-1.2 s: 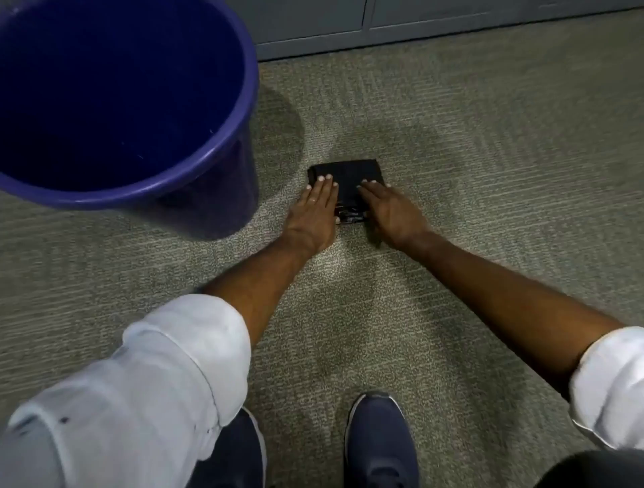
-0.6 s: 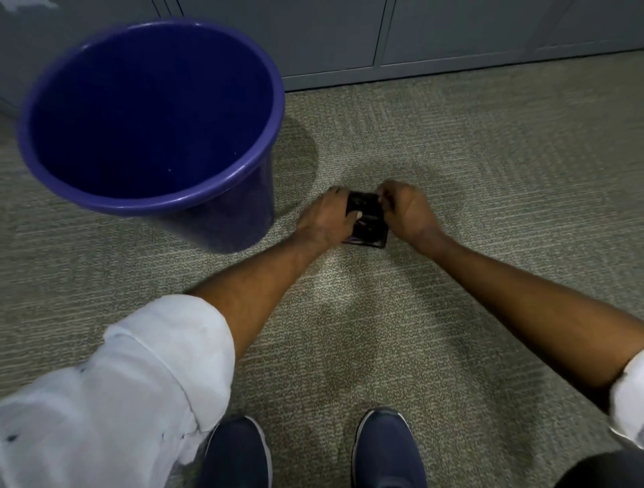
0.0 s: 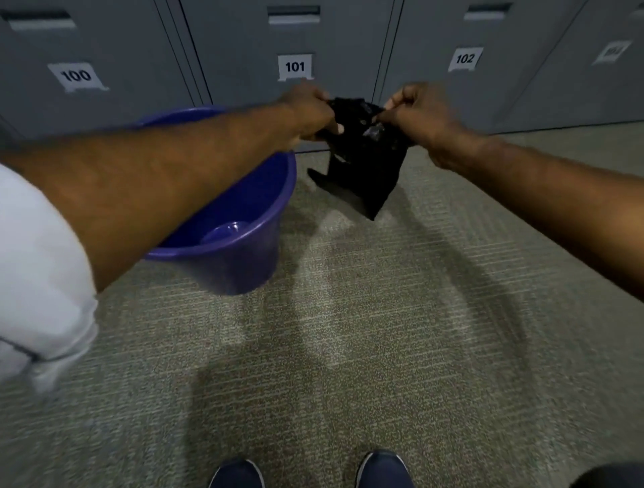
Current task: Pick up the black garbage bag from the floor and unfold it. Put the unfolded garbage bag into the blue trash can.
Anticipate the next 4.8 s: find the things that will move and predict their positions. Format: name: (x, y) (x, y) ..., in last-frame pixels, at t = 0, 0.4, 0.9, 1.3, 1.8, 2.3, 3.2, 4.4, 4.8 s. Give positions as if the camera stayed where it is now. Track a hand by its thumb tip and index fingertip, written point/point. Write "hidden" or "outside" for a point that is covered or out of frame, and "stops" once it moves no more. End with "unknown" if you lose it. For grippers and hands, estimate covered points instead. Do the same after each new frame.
black garbage bag: (362, 156) (341, 147) (317, 83) hidden hidden hidden (208, 213) (202, 200) (210, 204)
left hand: (340, 133)/(334, 106) (343, 105)/(326, 102) outside unknown
right hand: (378, 117)/(385, 115) (378, 108)/(377, 102) (444, 24)/(441, 13) unknown

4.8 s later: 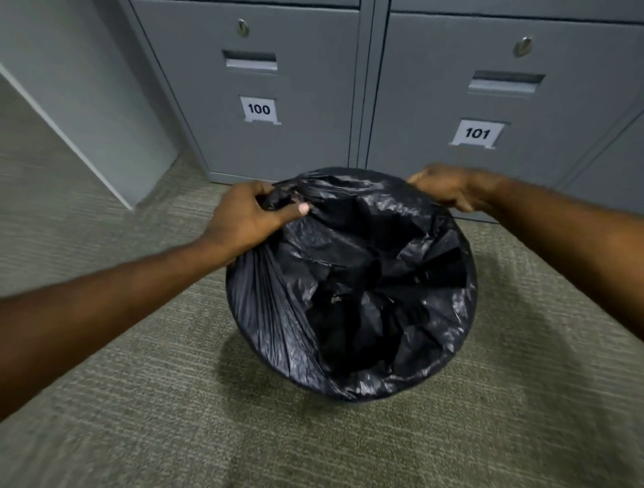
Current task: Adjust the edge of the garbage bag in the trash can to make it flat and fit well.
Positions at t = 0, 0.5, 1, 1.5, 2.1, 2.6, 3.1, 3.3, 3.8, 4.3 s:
black garbage bag: (352, 284) (357, 275) (356, 273) (354, 277) (352, 278) (362, 276) (351, 275) (352, 276) (326, 252) (108, 95)
blue plastic trash can: (352, 292) (352, 292) (352, 292) (352, 292) (352, 292) (352, 292) (352, 292) (356, 287) (325, 279) (159, 158)
left hand: (308, 205)/(286, 212) (251, 230)/(236, 222) (249, 253)/(238, 214) (263, 297)/(247, 281) (211, 267)/(225, 268) (259, 277)/(264, 242) (255, 261)/(251, 243) (230, 264)/(234, 259) (183, 254)/(198, 250) outside
right hand: (400, 200)/(401, 210) (381, 162)/(385, 181) (383, 190)/(382, 170) (383, 194)/(381, 167) (320, 253)/(308, 252) (337, 317)/(334, 306) (387, 213)/(373, 208) (451, 240)/(447, 220) (426, 212)/(419, 207) (236, 99)/(224, 82)

